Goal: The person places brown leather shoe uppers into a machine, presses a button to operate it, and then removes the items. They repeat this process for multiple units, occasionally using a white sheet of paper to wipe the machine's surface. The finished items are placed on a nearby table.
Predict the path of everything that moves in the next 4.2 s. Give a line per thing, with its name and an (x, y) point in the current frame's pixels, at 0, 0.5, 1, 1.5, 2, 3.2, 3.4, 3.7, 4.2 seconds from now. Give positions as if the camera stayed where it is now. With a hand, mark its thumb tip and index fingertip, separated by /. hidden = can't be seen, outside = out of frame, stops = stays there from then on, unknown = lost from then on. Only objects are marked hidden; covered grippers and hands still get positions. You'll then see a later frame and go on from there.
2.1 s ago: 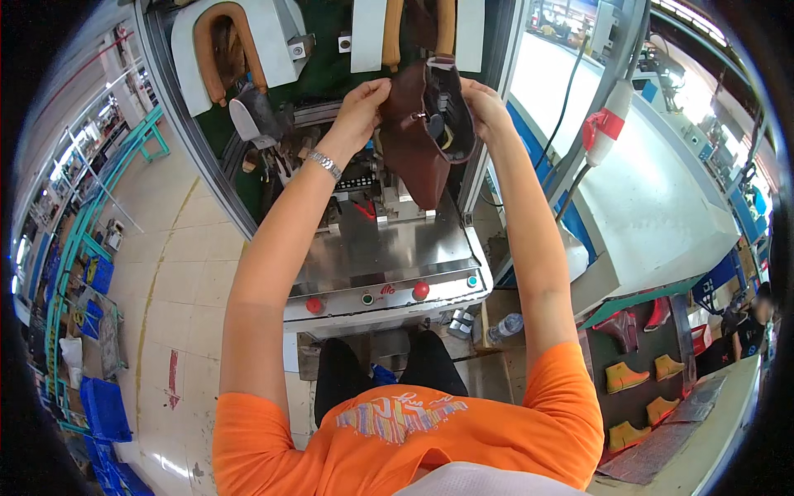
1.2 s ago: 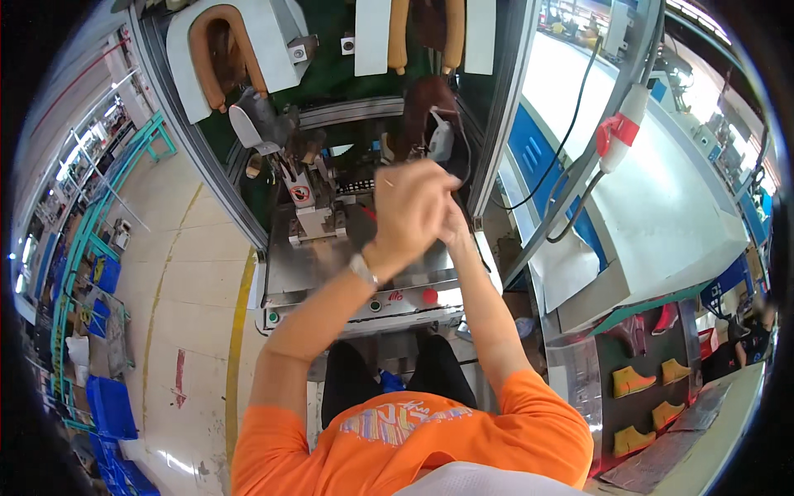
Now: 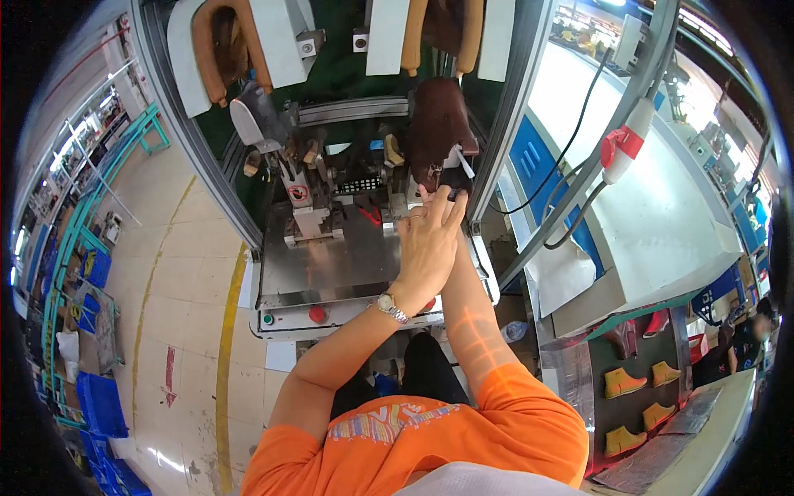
brown leather shoe upper: hidden hidden hidden hidden (658, 388) (658, 388) (658, 388) (658, 389) (676, 378)
left hand: (444, 234)/(462, 198) (439, 236)/(459, 200) (408, 284)/(414, 256) (368, 309)/(362, 293) (362, 309)/(362, 295) (280, 317)/(268, 308) (292, 324)/(288, 320) (272, 303)/(280, 307) (261, 313)/(272, 314)
right hand: (442, 192)/(430, 187) (438, 198)/(429, 194) (476, 236)/(486, 230) (479, 287)/(498, 277) (493, 284)/(499, 282) (603, 399)/(608, 397) (642, 412)/(647, 414) (652, 398)/(654, 399) (670, 397)/(676, 392)

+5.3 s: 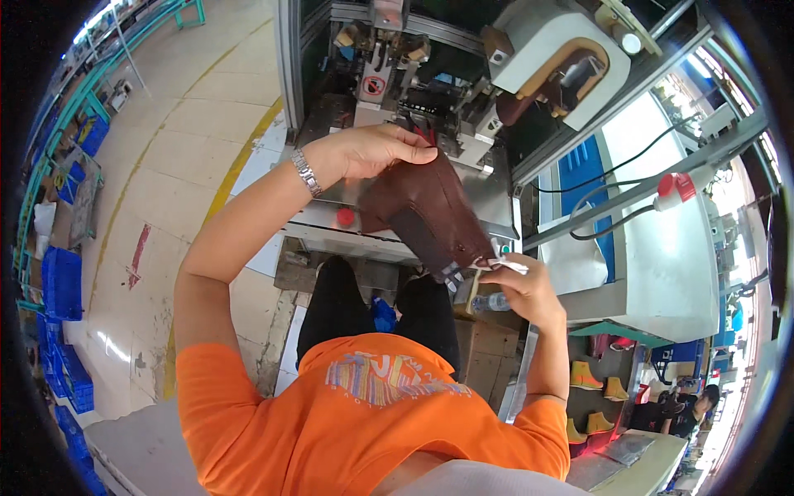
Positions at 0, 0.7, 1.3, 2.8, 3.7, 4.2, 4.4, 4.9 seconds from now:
brown leather shoe upper: (428, 213) (364, 211) (396, 29) (390, 33) (388, 16) (385, 14) (386, 13) (389, 10)
left hand: (433, 155)/(435, 158) (335, 149)/(338, 140) outside (351, 67)/(343, 58) (391, 70)/(400, 38) (399, 72)/(401, 39) (392, 74)/(398, 39) (375, 84)/(390, 46)
right hand: (510, 279)/(495, 275) (427, 166)/(419, 159) outside (397, 88)/(387, 77) (406, 80)/(385, 69) (414, 94)/(391, 82) (410, 84)/(388, 72) (404, 81)/(385, 72)

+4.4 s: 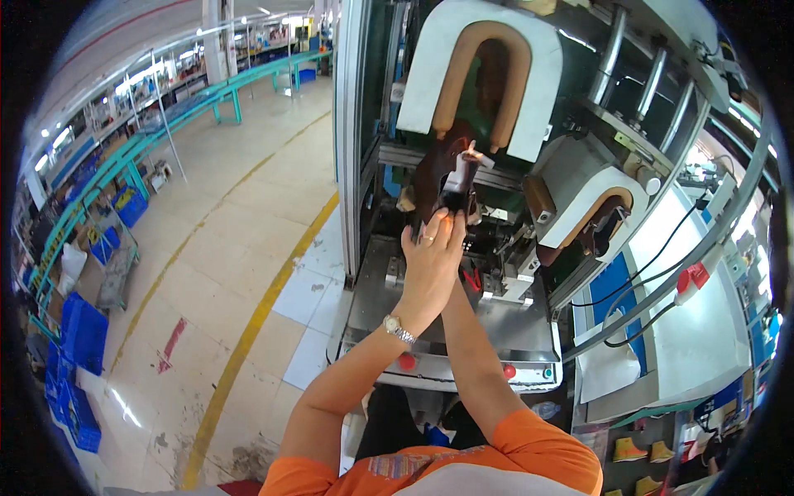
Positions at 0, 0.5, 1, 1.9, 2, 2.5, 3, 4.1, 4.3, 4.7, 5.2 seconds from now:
brown leather shoe upper: (595, 233) (595, 233) (595, 233) (595, 233) (595, 233) (595, 233) (613, 267) (564, 464) (626, 456) (655, 478) (666, 477)
brown leather shoe upper: (440, 180) (445, 176) (453, 168) (448, 170) (462, 169) (449, 195) stops
left hand: (453, 250)/(458, 217) (439, 260)/(451, 224) (438, 258)/(448, 220) (444, 255)/(453, 220) (447, 256)/(459, 221) (345, 353)/(326, 340) (479, 370)/(480, 339) (517, 437)/(515, 442) (490, 412)/(490, 414) (463, 393)/(468, 393) (454, 394)/(453, 393)
right hand: (457, 236)/(436, 226) (451, 232)/(433, 225) (444, 228)/(427, 222) (448, 229)/(431, 225) (451, 235)/(439, 234) (640, 319)/(640, 318) (640, 297)/(642, 284) (581, 462)/(583, 456) (638, 455)/(637, 455) (662, 485)/(664, 482) (679, 478)/(674, 479)

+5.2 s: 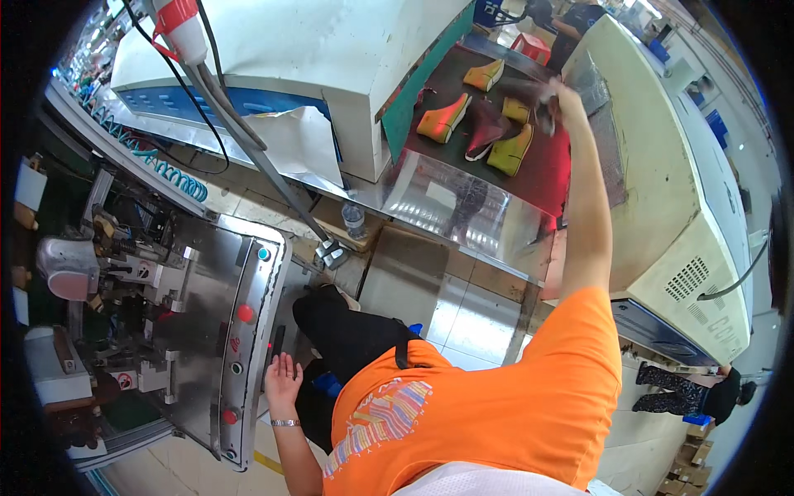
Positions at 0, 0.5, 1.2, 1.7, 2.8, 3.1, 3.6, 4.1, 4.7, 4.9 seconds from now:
brown leather shoe upper: (533, 99) (509, 81) (509, 81) hidden hidden hidden hidden hidden hidden hidden
brown leather shoe upper: (486, 128) (486, 128) (495, 110) (233, 300) (187, 430) (171, 481) (153, 471) (71, 283) (79, 289) (81, 275)
left hand: (276, 361)/(277, 358) (246, 422)/(257, 417) (243, 415)/(257, 410) (228, 306)/(266, 255) (170, 396)/(149, 353) (154, 391)/(163, 379) (154, 410)/(158, 398) (42, 279)/(43, 273) (129, 310)/(127, 305) (140, 314)/(107, 308)
right hand: (551, 84)/(547, 91) (504, 126)/(506, 131) (535, 83)/(513, 85) (418, 368)/(355, 344) (153, 384)/(164, 363) (127, 391)/(141, 360) (138, 347)/(140, 330) (62, 198)/(61, 202) (146, 267)/(139, 275) (154, 260)/(150, 269)

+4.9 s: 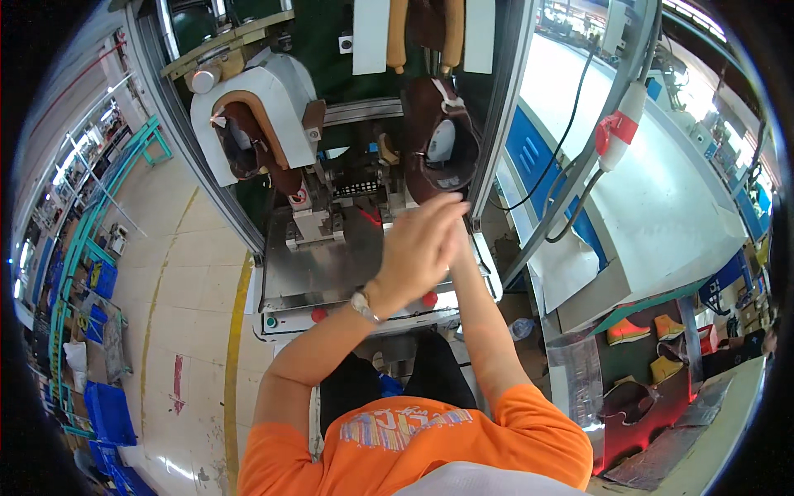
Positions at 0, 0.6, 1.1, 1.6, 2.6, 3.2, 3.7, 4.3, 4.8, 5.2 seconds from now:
brown leather shoe upper: (252, 149) (252, 149) (252, 149) (252, 149) (252, 149) (255, 148) (289, 246) (478, 350) (616, 358) (626, 348)
brown leather shoe upper: (438, 143) (432, 131) (434, 133) (430, 125) stops
left hand: (447, 225)/(446, 192) (440, 229)/(450, 189) (440, 233)/(451, 193) (401, 283)/(399, 245) (321, 335)/(314, 316) (330, 356)/(330, 342) (248, 322)/(242, 289) (458, 337)/(467, 337) (457, 350)/(465, 352) (388, 345)/(395, 343)
right hand: (445, 200)/(432, 197) (435, 193)/(421, 189) (444, 202)/(431, 196) (501, 269)/(512, 262) (441, 250)/(440, 241) (244, 110)/(235, 101) (309, 145)/(303, 132) (466, 427)/(495, 381) (639, 371)/(644, 365) (607, 378)/(602, 380)

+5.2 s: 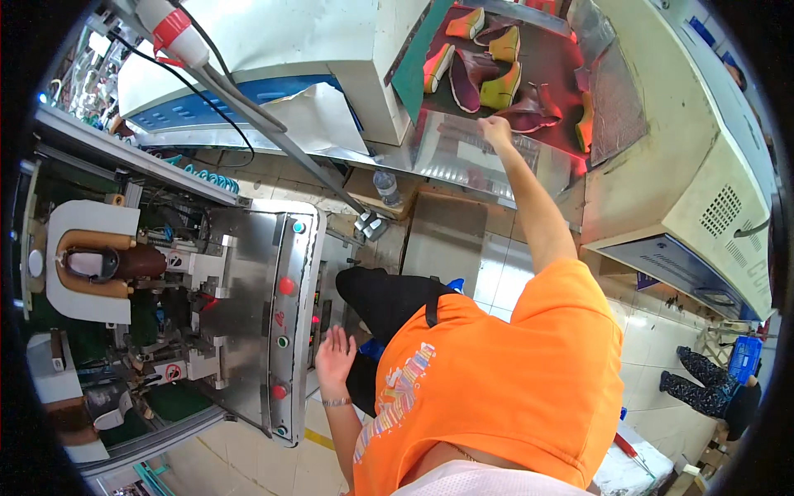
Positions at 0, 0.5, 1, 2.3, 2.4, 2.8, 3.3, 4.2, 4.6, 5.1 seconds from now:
brown leather shoe upper: (531, 112) (508, 116) (485, 112) (224, 469) (227, 482) outside (133, 433) (120, 375) (126, 404) (115, 389)
left hand: (326, 339)/(327, 331) (329, 366)/(326, 363) (358, 310)/(364, 293) (238, 444)/(211, 436) (219, 444)/(195, 422) (181, 467)/(188, 463) (115, 431)/(117, 426) (91, 390)/(92, 374) (131, 426)/(123, 429) (150, 421)/(130, 416)
right hand: (479, 115)/(480, 121) (525, 95)/(518, 99) (509, 96)/(498, 88) (196, 424)/(208, 417) (201, 438)/(212, 427) (177, 435)/(184, 417) (103, 369)/(100, 369) (84, 328)/(84, 331) (143, 332)/(144, 324) (167, 354)/(165, 365)

